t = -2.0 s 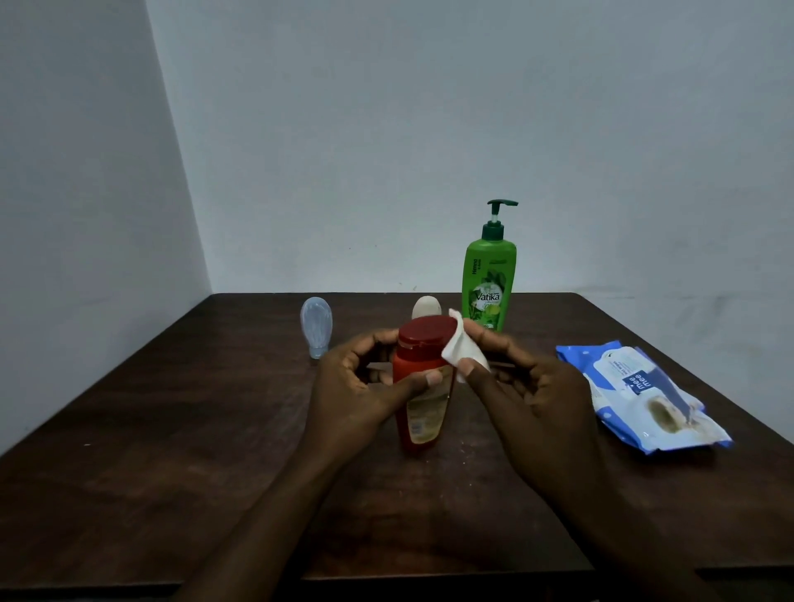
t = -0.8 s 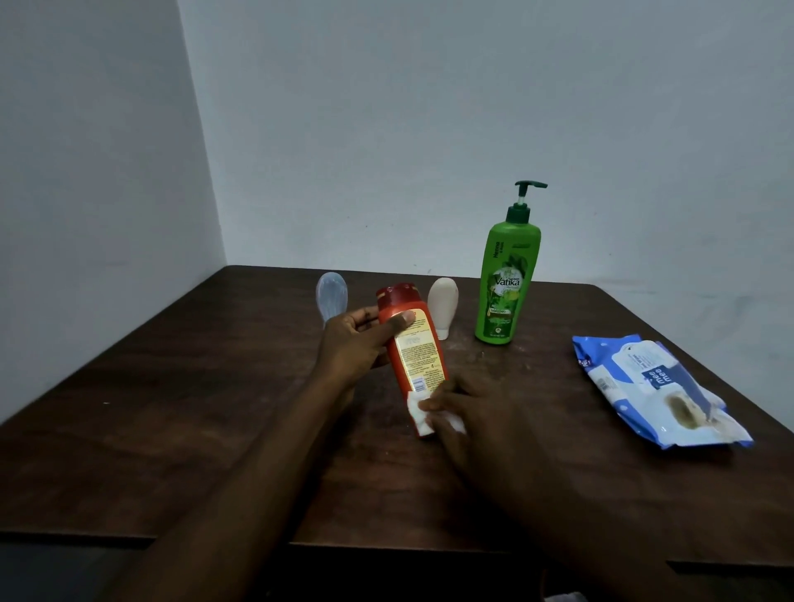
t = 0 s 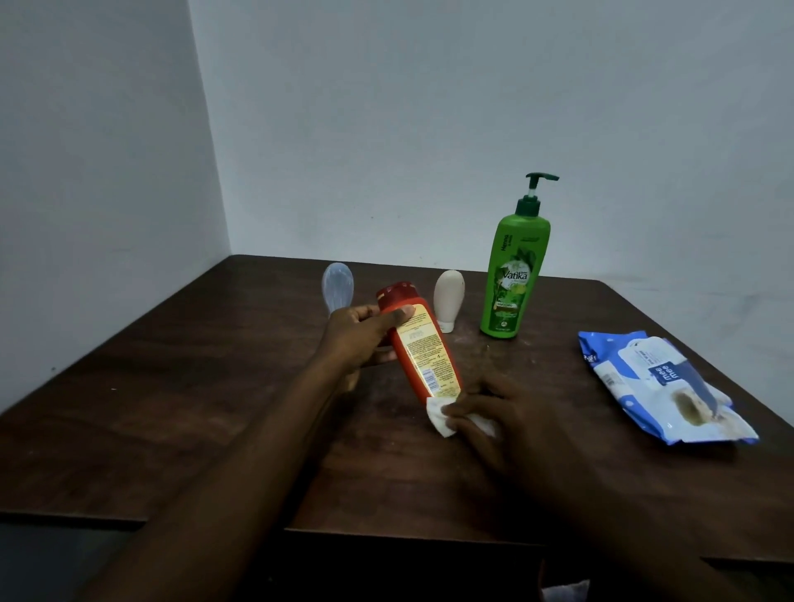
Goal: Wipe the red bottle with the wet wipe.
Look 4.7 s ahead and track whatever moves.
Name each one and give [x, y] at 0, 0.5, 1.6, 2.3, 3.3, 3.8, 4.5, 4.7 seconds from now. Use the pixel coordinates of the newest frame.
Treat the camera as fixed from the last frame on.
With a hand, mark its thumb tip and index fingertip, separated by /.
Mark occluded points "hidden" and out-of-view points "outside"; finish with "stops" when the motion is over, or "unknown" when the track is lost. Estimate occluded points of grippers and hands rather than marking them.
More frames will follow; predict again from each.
red shampoo bottle: [422, 348] [436, 323] [443, 332] [430, 330] [416, 346] [411, 325] [390, 289] [388, 278]
white wet wipe: [443, 416] [489, 313] [484, 329] [487, 384] [422, 309] [419, 390] [404, 334] [398, 322]
left hand: [408, 312]/[397, 314] [403, 314]/[400, 323] [430, 331]/[434, 340] [398, 298]/[391, 303] [402, 275]/[406, 284] [397, 261]/[399, 267] [379, 250]/[387, 248] [377, 243]/[386, 241]
right hand: [453, 430]/[446, 412] [496, 317]/[503, 300] [504, 329]/[488, 325] [487, 379]/[480, 361] [414, 303]/[417, 282] [417, 392]/[419, 380] [400, 327]/[404, 314] [396, 316]/[403, 301]

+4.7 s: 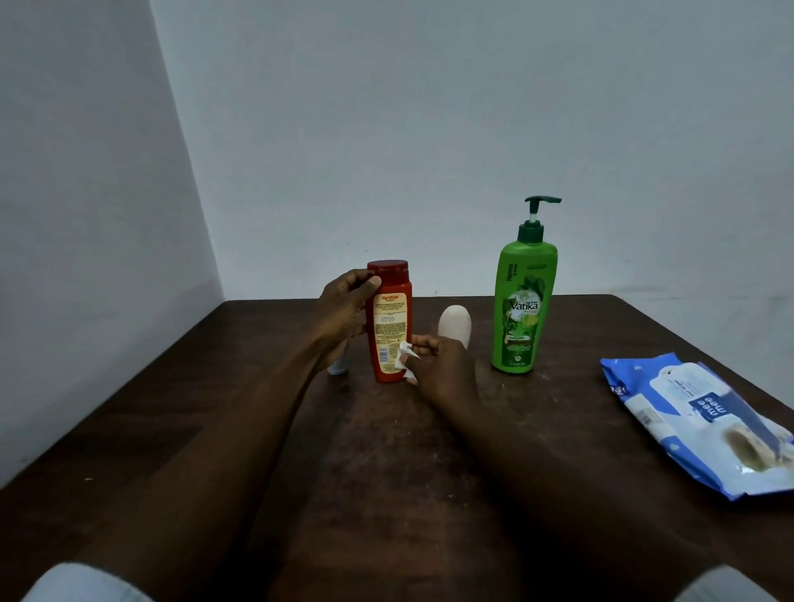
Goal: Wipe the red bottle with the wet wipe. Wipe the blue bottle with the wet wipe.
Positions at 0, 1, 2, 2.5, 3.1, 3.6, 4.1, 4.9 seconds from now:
small pale blue bottle: [337, 365] [337, 365] [337, 365] [328, 348] [372, 443] [326, 439] [347, 443] [338, 438]
white wet wipe: [406, 361] [403, 352] [414, 342] [411, 348] [412, 361] [396, 383] [405, 353] [411, 387]
left hand: [376, 279]/[385, 276] [371, 278]/[381, 268] [339, 349]/[317, 322] [348, 363]/[325, 348] [411, 406]/[391, 383] [404, 414]/[387, 379] [411, 420]/[400, 385] [397, 403]/[402, 379]
right hand: [403, 355]/[409, 338] [400, 348]/[408, 330] [412, 341]/[420, 324] [410, 347]/[419, 327] [417, 349]/[412, 348] [405, 392]/[401, 375] [413, 348]/[406, 333] [421, 388]/[417, 372]

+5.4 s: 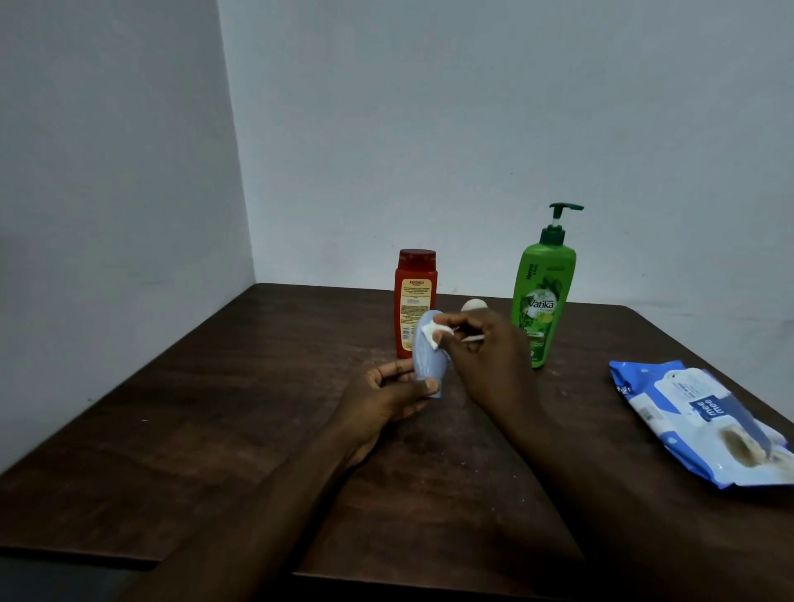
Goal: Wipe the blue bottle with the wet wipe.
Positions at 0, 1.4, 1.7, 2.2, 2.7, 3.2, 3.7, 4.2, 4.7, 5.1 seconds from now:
small pale blue bottle: [429, 354] [437, 351] [434, 350] [450, 342] [441, 340] [442, 340] [423, 334] [432, 328] [420, 328] [420, 330]
white wet wipe: [435, 333] [445, 316] [441, 319] [434, 367] [459, 368] [449, 311] [425, 343] [422, 368] [431, 289] [421, 319]
left hand: [439, 386]/[427, 363] [430, 387]/[419, 360] [432, 382]/[419, 355] [439, 391]/[430, 359] [427, 375]/[422, 351] [431, 374]/[427, 349] [419, 361]/[417, 319] [414, 350]/[421, 331] stops
right hand: [438, 330]/[439, 316] [451, 314]/[451, 305] [448, 321]/[448, 307] [455, 378]/[434, 364] [474, 369]/[460, 349] [463, 308]/[464, 296] [439, 348]/[431, 329] [432, 363]/[425, 353] [440, 287]/[441, 280] [440, 321]/[434, 308]

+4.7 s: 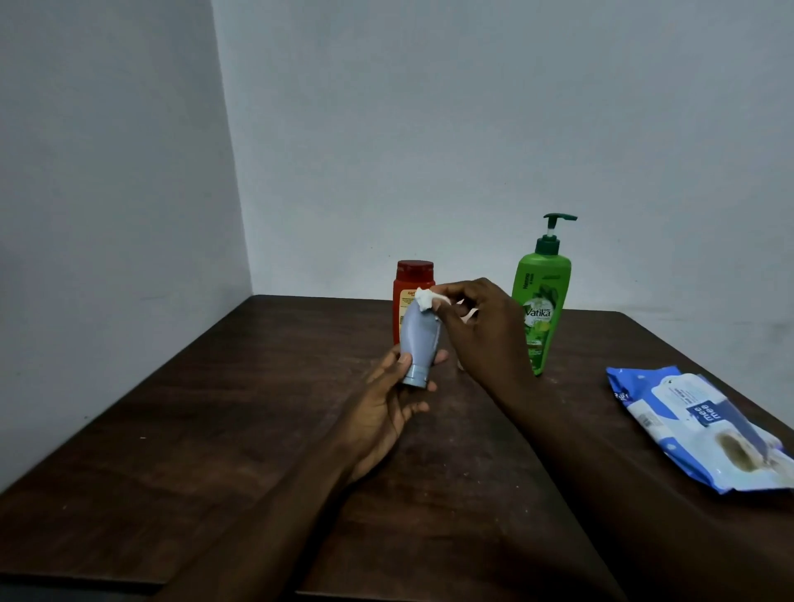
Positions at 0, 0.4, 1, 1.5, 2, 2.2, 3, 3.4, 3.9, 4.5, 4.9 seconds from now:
small pale blue bottle: [419, 340] [419, 341] [424, 339] [421, 343] [414, 337] [414, 337] [434, 350] [420, 372] [432, 362] [426, 343] [418, 339]
white wet wipe: [429, 300] [420, 331] [426, 373] [433, 308] [430, 329] [428, 359] [449, 314] [426, 356] [438, 330] [446, 318] [416, 371]
left hand: [412, 359]/[426, 346] [414, 363]/[422, 347] [424, 368]/[418, 354] [416, 366]/[419, 350] [410, 358]/[418, 339] [407, 362]/[417, 346] [441, 370]/[429, 338] [429, 375]/[417, 351] [429, 375]/[420, 344] [412, 356]/[417, 331] [401, 358]/[417, 356]
right hand: [439, 299]/[440, 292] [439, 333]/[433, 319] [431, 379]/[435, 364] [439, 305]/[439, 298] [439, 334]/[438, 322] [438, 366]/[437, 353] [458, 311]/[452, 300] [421, 358]/[406, 341] [448, 322]/[433, 316] [449, 328]/[450, 314] [429, 378]/[421, 361]

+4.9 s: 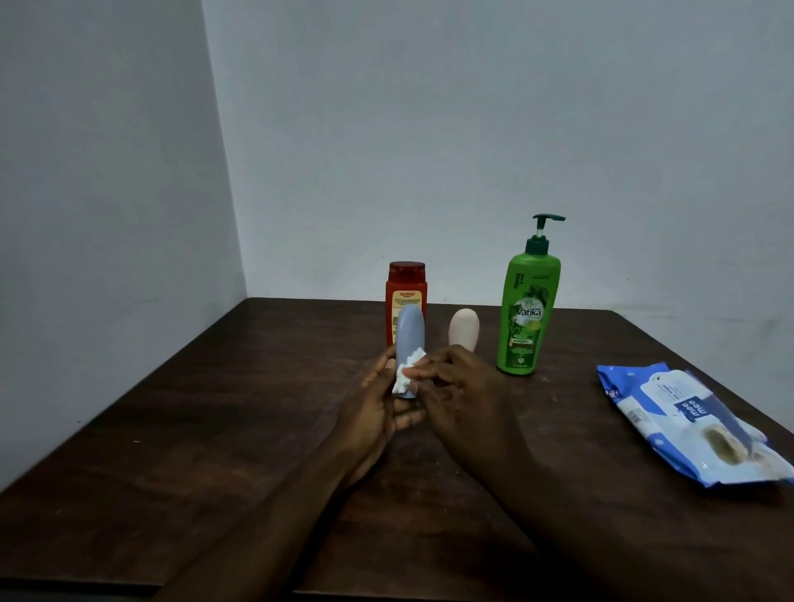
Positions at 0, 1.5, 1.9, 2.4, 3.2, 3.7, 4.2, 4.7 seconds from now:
small pale blue bottle: [409, 343] [417, 353] [399, 350] [398, 360] [394, 356] [405, 361] [410, 363] [401, 361]
white wet wipe: [407, 375] [444, 374] [418, 385] [437, 383] [401, 400] [403, 405] [432, 392] [422, 387]
left hand: [393, 362]/[409, 360] [412, 372]/[425, 358] [413, 373]/[411, 361] [425, 373]/[403, 353] [409, 363]/[411, 378] [395, 376]/[428, 372] [409, 372]/[422, 363] [413, 371]/[424, 370]
right hand: [420, 382]/[412, 365] [453, 371]/[448, 355] [434, 400]/[425, 377] [448, 384]/[445, 374] [418, 411]/[410, 387] [414, 416]/[406, 396] [441, 388]/[437, 371] [437, 393]/[433, 374]

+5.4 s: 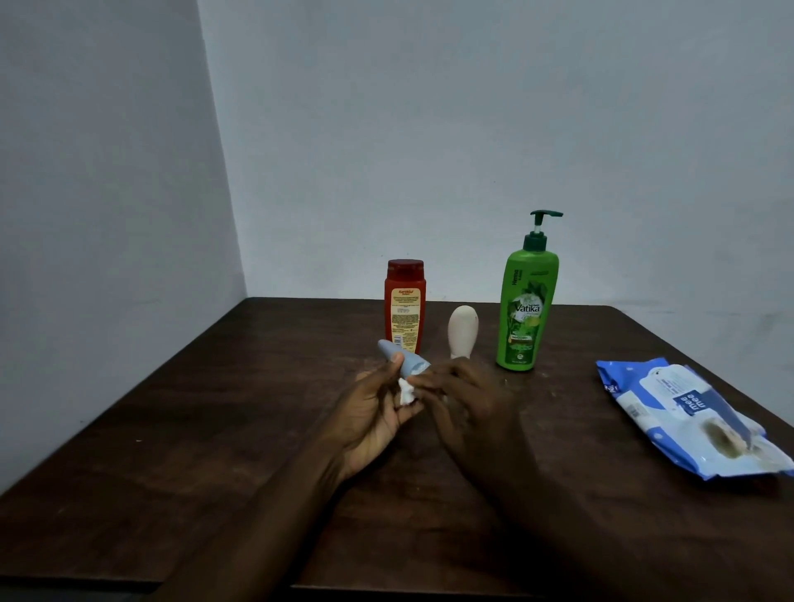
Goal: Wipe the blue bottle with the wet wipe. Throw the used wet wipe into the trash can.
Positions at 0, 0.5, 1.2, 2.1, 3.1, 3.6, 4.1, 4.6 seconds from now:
small pale blue bottle: [403, 359] [403, 357] [401, 359] [356, 335] stops
white wet wipe: [406, 392] [417, 388] [430, 390] [421, 405] [411, 370] [405, 371] [429, 363] [568, 440]
left hand: [404, 359]/[423, 360] [401, 362]/[420, 352] [403, 378]/[412, 358] [350, 344]/[351, 331] [348, 342]/[349, 330] [344, 338]/[334, 320] [398, 363]/[403, 346] [566, 432]/[568, 412]
right hand: [427, 399]/[420, 375] [436, 398]/[428, 376] [438, 386]/[438, 376] [429, 400]/[424, 387] [415, 365]/[414, 353] [407, 366]/[406, 353] [435, 350]/[430, 340] [597, 424]/[569, 425]

